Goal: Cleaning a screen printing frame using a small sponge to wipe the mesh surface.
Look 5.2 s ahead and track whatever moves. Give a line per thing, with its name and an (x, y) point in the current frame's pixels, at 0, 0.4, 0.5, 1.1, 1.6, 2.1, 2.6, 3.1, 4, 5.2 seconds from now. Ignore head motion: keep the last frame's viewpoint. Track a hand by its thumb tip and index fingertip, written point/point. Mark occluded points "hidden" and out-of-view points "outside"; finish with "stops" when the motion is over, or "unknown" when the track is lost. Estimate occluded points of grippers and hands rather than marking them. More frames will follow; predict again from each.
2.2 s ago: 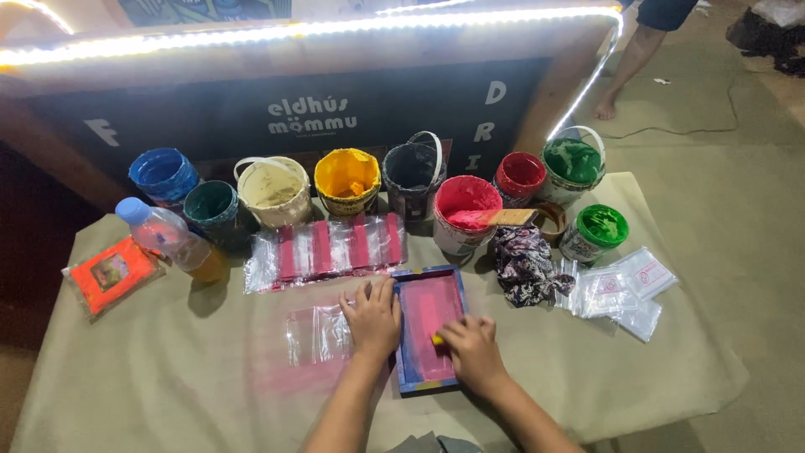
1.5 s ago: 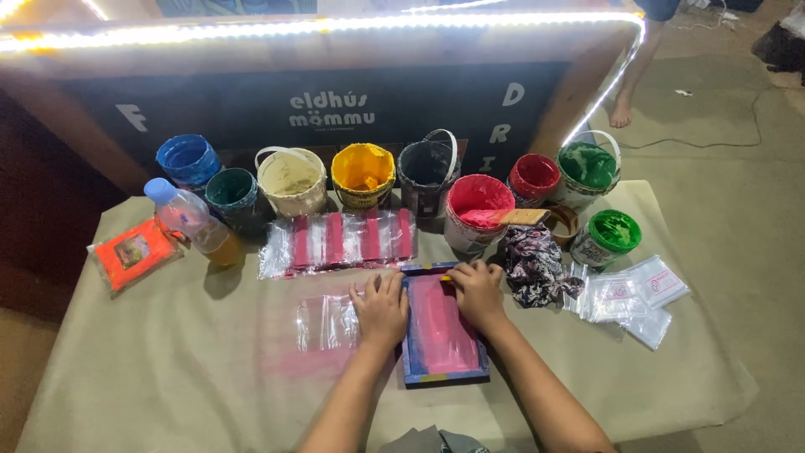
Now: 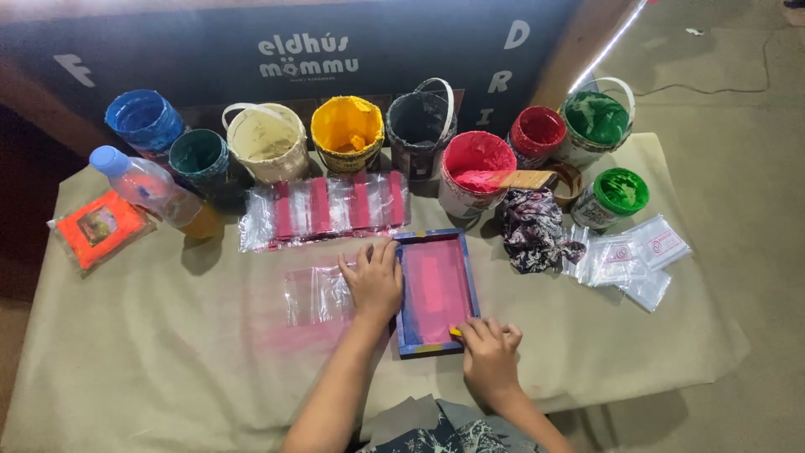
blue screen printing frame with pink mesh: (435, 292) (435, 292) (435, 292) (435, 292) (435, 294) (433, 294) (436, 294) (438, 291) (441, 292) (476, 290)
small yellow sponge: (457, 332) (425, 335) (426, 329) (435, 340) (446, 344) stops
left hand: (397, 261)/(396, 243) (397, 262)/(395, 243) (396, 261)/(394, 243) (398, 262)/(396, 242) (356, 289)/(353, 262) (361, 309)/(345, 277) (395, 314)/(387, 281) (397, 314)/(389, 280) (397, 314)/(390, 281) (399, 318)/(395, 289)
right hand: (475, 347)/(458, 330) (432, 337)/(428, 335) (427, 329)/(417, 327) (443, 345)/(436, 331) (474, 306)/(480, 281) (472, 307)/(475, 291) (474, 307)/(474, 291) (477, 304)/(476, 290) (478, 303)/(474, 291) (515, 309)/(516, 290)

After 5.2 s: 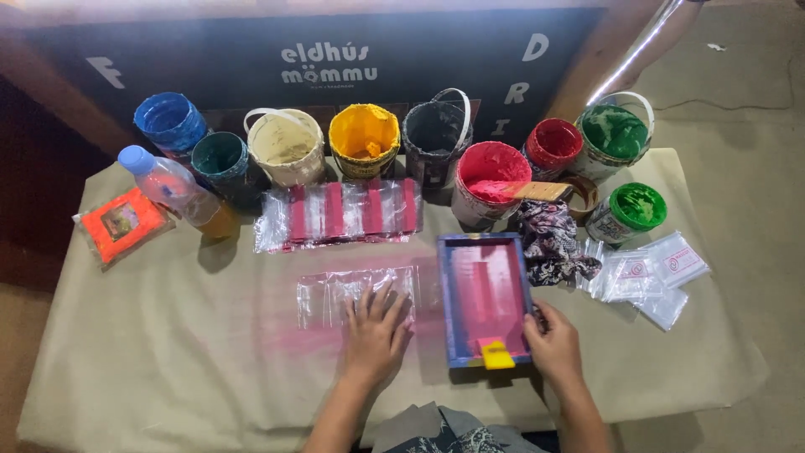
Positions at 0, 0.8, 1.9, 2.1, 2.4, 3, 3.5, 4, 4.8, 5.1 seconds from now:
blue screen printing frame with pink mesh: (487, 299) (387, 305) (365, 295) (370, 294) (382, 297) (394, 296) (414, 296) stops
left hand: (409, 323)/(405, 294) (349, 322)/(342, 302) (327, 319)/(315, 298) (333, 317)/(320, 294) (345, 316)/(333, 293) (360, 315)/(346, 291) (378, 313)/(368, 291) (377, 316)/(366, 293) stops
right hand: (526, 320)/(528, 301) (449, 318)/(446, 298) (472, 328)/(467, 311) (473, 328)/(463, 308) (473, 329)/(464, 312) (472, 328)/(463, 307) (464, 338)/(459, 316) stops

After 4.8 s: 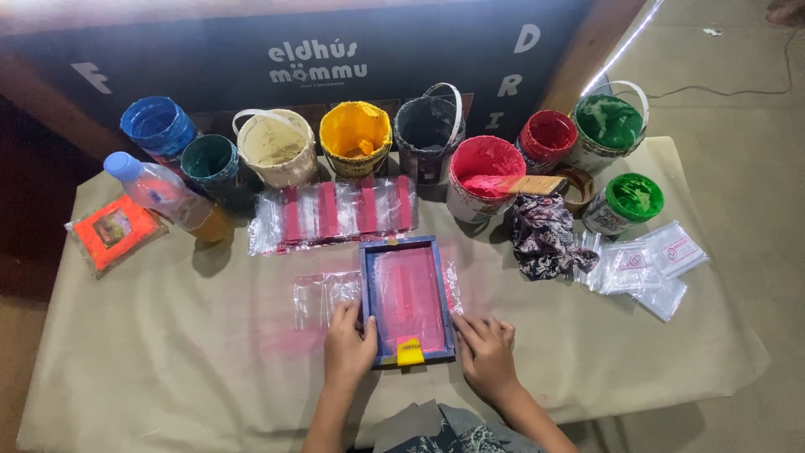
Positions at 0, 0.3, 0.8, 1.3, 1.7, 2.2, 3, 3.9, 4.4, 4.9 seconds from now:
small yellow sponge: (409, 352) (409, 352) (406, 353) (405, 269) (413, 339) (403, 259) (415, 269) (393, 291) (409, 297) (411, 322)
right hand: (459, 337)/(452, 315) (459, 338)/(450, 315) (405, 364)/(401, 346) (413, 271)/(402, 264) (428, 344)/(408, 333) (410, 261)/(399, 257) (427, 276)/(413, 267) (397, 298)/(386, 287) (416, 301)/(409, 308) (422, 328)/(409, 315)

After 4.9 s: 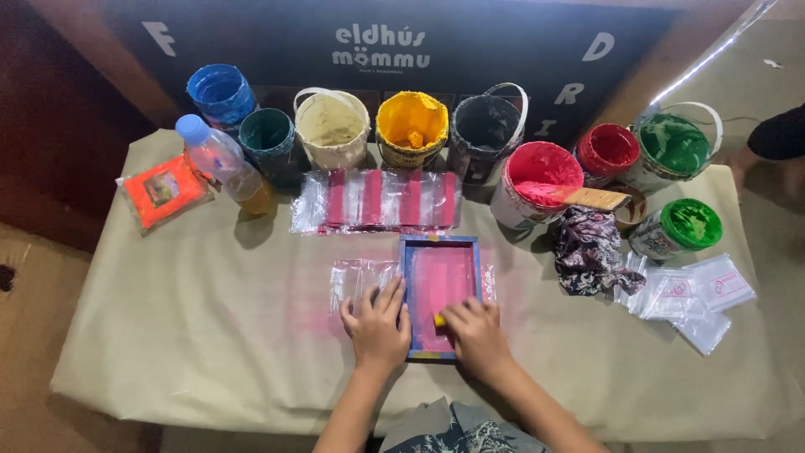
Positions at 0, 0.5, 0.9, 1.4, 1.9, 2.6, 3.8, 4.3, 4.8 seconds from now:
small yellow sponge: (440, 320) (458, 265) (456, 275) (430, 341) (442, 262) (455, 257) (436, 304) (435, 268) (433, 341)
left hand: (405, 308)/(403, 282) (408, 281)/(403, 279) (406, 278)/(405, 263) (407, 278)/(408, 262) (406, 278)/(404, 250) stops
right hand: (453, 328)/(442, 313) (468, 271)/(463, 267) (470, 283)/(459, 273) (447, 355)/(434, 340) (449, 266)/(444, 260) (463, 262)/(456, 255) (448, 311)/(434, 300) (448, 275)/(436, 265) (441, 345)/(432, 331)

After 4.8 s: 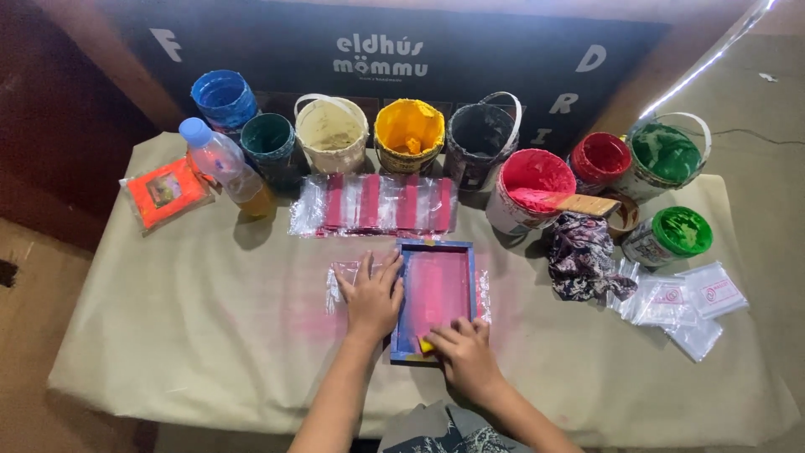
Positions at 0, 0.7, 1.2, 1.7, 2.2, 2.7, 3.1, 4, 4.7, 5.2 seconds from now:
small yellow sponge: (426, 345) (428, 320) (451, 255) (442, 347) (432, 263) (442, 314) (443, 269) (422, 270) (434, 253) (431, 347)
right hand: (434, 350)/(426, 335) (433, 328)/(427, 317) (458, 259)/(452, 256) (453, 353)/(442, 343) (441, 267)/(431, 262) (445, 316)/(439, 322) (455, 278)/(443, 268) (433, 273)/(423, 268) (443, 257)/(435, 253) (441, 350)/(431, 341)

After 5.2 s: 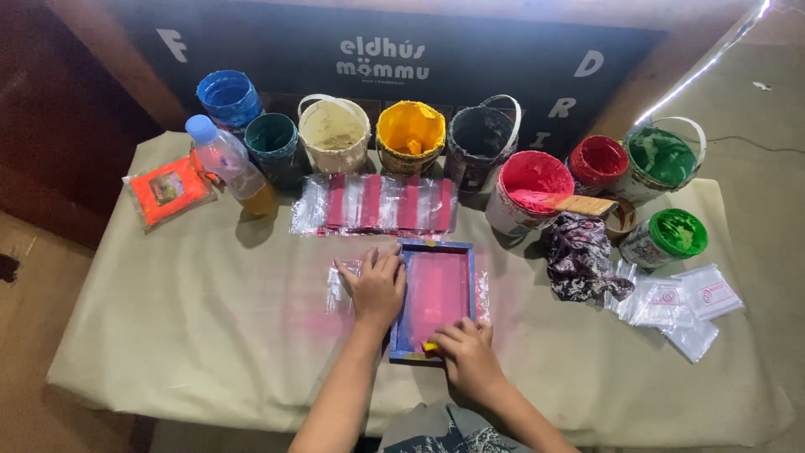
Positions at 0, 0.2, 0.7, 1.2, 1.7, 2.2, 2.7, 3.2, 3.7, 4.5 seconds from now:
small yellow sponge: (430, 346) (445, 290) (437, 333) (452, 250) (452, 339) (417, 329) (429, 290) (446, 277) (440, 335) (428, 340)
right hand: (440, 349)/(431, 340) (454, 295)/(448, 293) (451, 342)/(437, 330) (463, 254)/(455, 250) (462, 352)/(454, 339) (418, 339)/(415, 336) (429, 300)/(427, 288) (456, 282)/(451, 275) (456, 344)/(441, 329) (442, 347)/(428, 334)

